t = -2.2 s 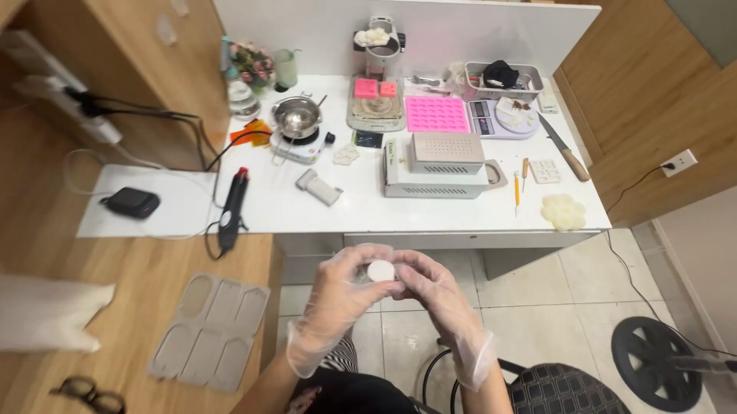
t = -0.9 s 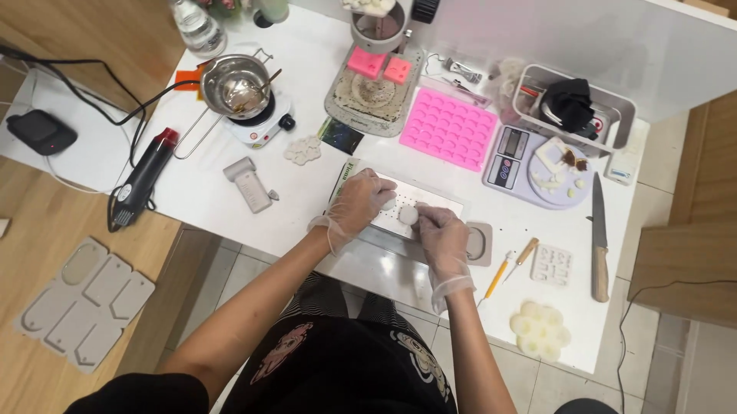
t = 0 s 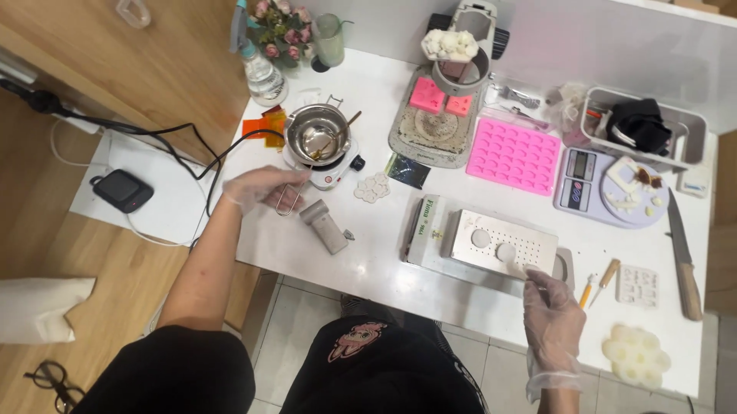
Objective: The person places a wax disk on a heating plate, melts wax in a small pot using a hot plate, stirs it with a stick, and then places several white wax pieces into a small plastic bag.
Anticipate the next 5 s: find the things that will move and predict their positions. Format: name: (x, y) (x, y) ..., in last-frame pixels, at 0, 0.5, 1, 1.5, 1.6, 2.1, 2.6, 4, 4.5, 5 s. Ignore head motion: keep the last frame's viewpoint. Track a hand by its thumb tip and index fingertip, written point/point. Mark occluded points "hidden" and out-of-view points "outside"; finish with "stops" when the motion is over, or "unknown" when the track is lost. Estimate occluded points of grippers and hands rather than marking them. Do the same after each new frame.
small steel pot with wire handle: (317, 135) (326, 147) (457, 202) (481, 208) (484, 212) (487, 213) (475, 202) (468, 204) stops
long gold stirring spoon: (339, 133) (339, 133) (457, 203) (505, 208) (507, 217) (516, 234) (542, 256) (535, 258) (538, 258) (549, 258)
left hand: (308, 175)/(305, 192) (306, 179)/(329, 198) (429, 246)/(438, 272) (465, 278)/(464, 279) (463, 283)/(466, 285) (467, 281)/(471, 284) (459, 266)/(460, 269) (453, 270)/(453, 273) stops
right hand: (528, 288)/(527, 275) (567, 269)/(566, 258) (519, 208)/(520, 194) (569, 223)/(565, 216) (568, 228)/(564, 223) (594, 242)/(587, 240) (607, 269)/(605, 264) (592, 278)/(591, 274) (593, 278)/(591, 273) (606, 280)/(602, 275)

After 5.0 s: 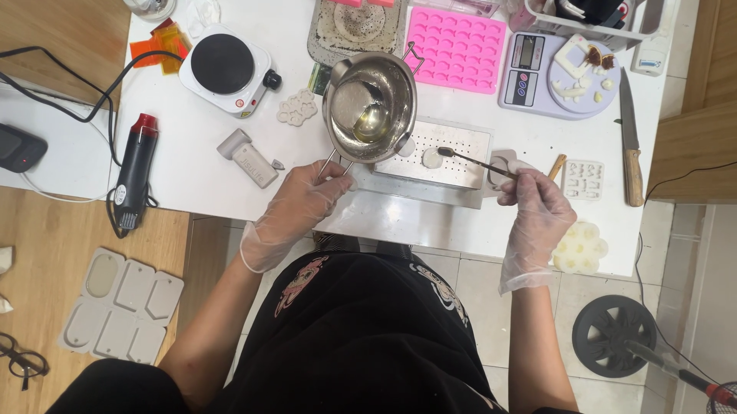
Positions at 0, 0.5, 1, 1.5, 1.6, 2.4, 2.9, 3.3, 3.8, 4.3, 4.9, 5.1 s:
right hand: (524, 175)/(520, 170) (525, 181)/(521, 175) (520, 175)/(518, 172) (520, 174)/(519, 170) (521, 173)/(519, 169) (513, 164)/(510, 161) (510, 166)/(508, 164) (509, 171)/(507, 167) (512, 171)/(510, 168) (517, 178)/(515, 176) (529, 178)/(528, 175) (537, 169)/(536, 164)

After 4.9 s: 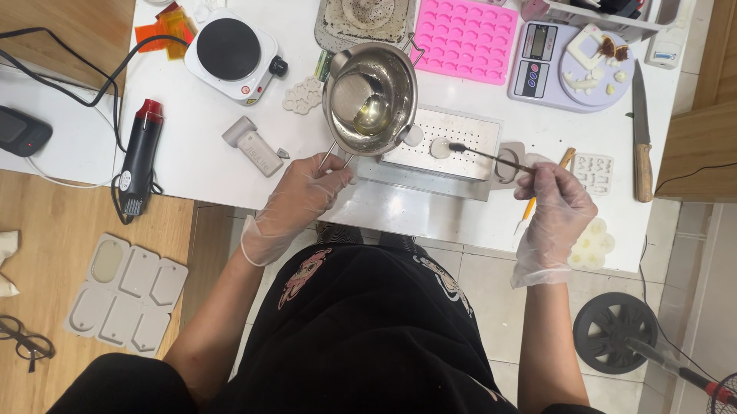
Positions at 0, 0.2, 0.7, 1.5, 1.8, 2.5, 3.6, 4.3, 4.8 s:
small steel pot with wire handle: (370, 98) (376, 100) (388, 106) (388, 101) (381, 96) (389, 100) (202, 42) (210, 31) (210, 31)
long gold stirring spoon: (493, 158) (496, 145) (441, 128) (480, 140) (481, 154) (474, 133) (236, 26) stops
left hand: (351, 174)/(352, 181) (356, 175)/(357, 181) (365, 183)/(367, 188) (365, 178)/(370, 185) (362, 171)/(363, 178) (368, 174)/(368, 180) (202, 92)/(202, 108) (256, 112)/(240, 77) (407, 143)/(427, 118)
right hand: (539, 169)/(538, 165) (548, 159)/(547, 153) (482, 138)/(481, 130) (538, 143)/(536, 142) (533, 161)/(531, 157) (534, 135)/(532, 134) (466, 168)/(458, 167) (502, 196)/(506, 183) (501, 180)/(500, 168)

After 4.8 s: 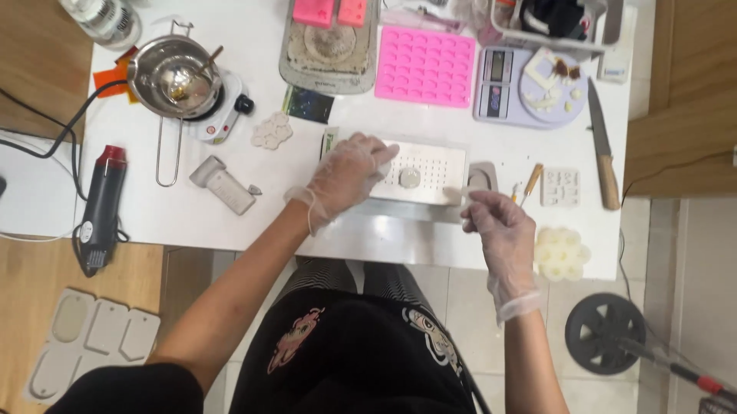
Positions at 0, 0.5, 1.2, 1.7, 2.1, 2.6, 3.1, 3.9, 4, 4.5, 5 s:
white wax disk: (382, 168) (378, 209) (390, 201) (393, 194) (396, 196) (432, 175) (418, 178) (409, 173) (409, 173) (407, 175) (406, 179)
left hand: (379, 174)/(396, 149) (371, 211)/(381, 190) (371, 197)/(381, 187) (372, 198)/(379, 187) (385, 210)/(383, 202) (368, 180)/(378, 162) (386, 181)/(410, 168) (398, 183)/(403, 159) (399, 185)/(404, 158) (402, 186)/(401, 157) (400, 189)/(399, 162)
right hand: (473, 208)/(471, 195) (374, 229)/(384, 214) (389, 211)/(398, 202) (391, 202)/(402, 188) (398, 206)/(408, 190) (435, 176)/(440, 169) (429, 179)/(425, 172) (411, 171)/(422, 161) (411, 171)/(421, 161) (412, 175)/(422, 164) (418, 176)/(426, 166)

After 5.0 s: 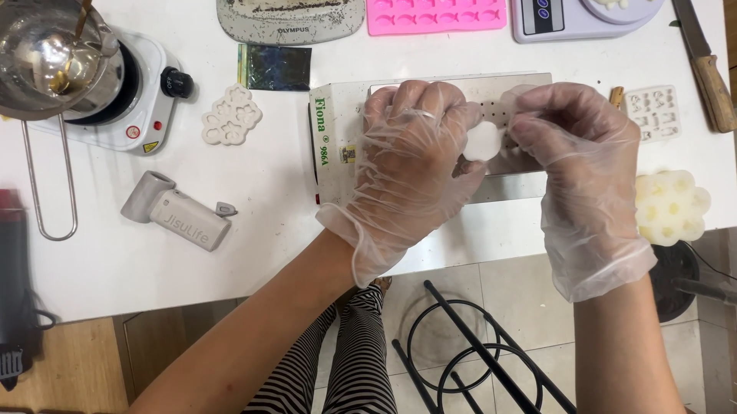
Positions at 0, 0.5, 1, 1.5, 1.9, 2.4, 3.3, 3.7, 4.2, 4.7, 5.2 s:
left hand: (479, 159)/(477, 108) (481, 146)/(467, 106) (486, 149)/(480, 112) (471, 162)/(502, 82) (468, 176)/(496, 95) (468, 173)/(490, 115) (470, 176)/(492, 121) (458, 181)/(473, 138) (463, 188)/(479, 147) (464, 186)/(474, 141) (462, 186)/(471, 145)
right hand: (513, 128)/(529, 104) (522, 128)/(540, 107) (521, 128)/(532, 106) (533, 136)/(535, 109) (557, 130)/(559, 105) (531, 203)/(551, 178) (522, 217)/(529, 188) (516, 220)/(526, 191) stops

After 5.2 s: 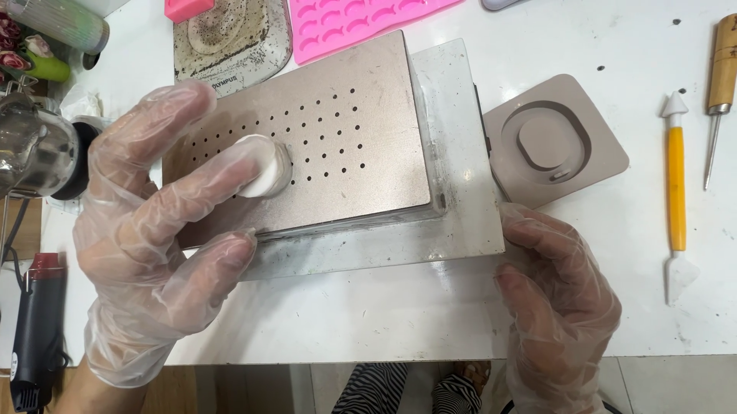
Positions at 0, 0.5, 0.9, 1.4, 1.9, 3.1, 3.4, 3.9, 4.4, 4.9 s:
left hand: (262, 239)/(255, 171) (255, 242)/(235, 145) (265, 246)/(256, 165) (267, 244)/(253, 162) (266, 245)/(258, 167) (225, 252)/(160, 131) (103, 242)/(68, 158) (162, 258)/(173, 224) (179, 253)/(200, 227) (196, 259)/(210, 232)
right hand: (500, 281)/(516, 234) (499, 281)/(518, 234) (500, 283)/(516, 235) (500, 281)/(517, 234) (505, 283)/(519, 233) (520, 270)/(536, 229) (548, 260)/(564, 196) (338, 162)/(341, 102) (396, 141)/(380, 76) (405, 152)/(400, 77)

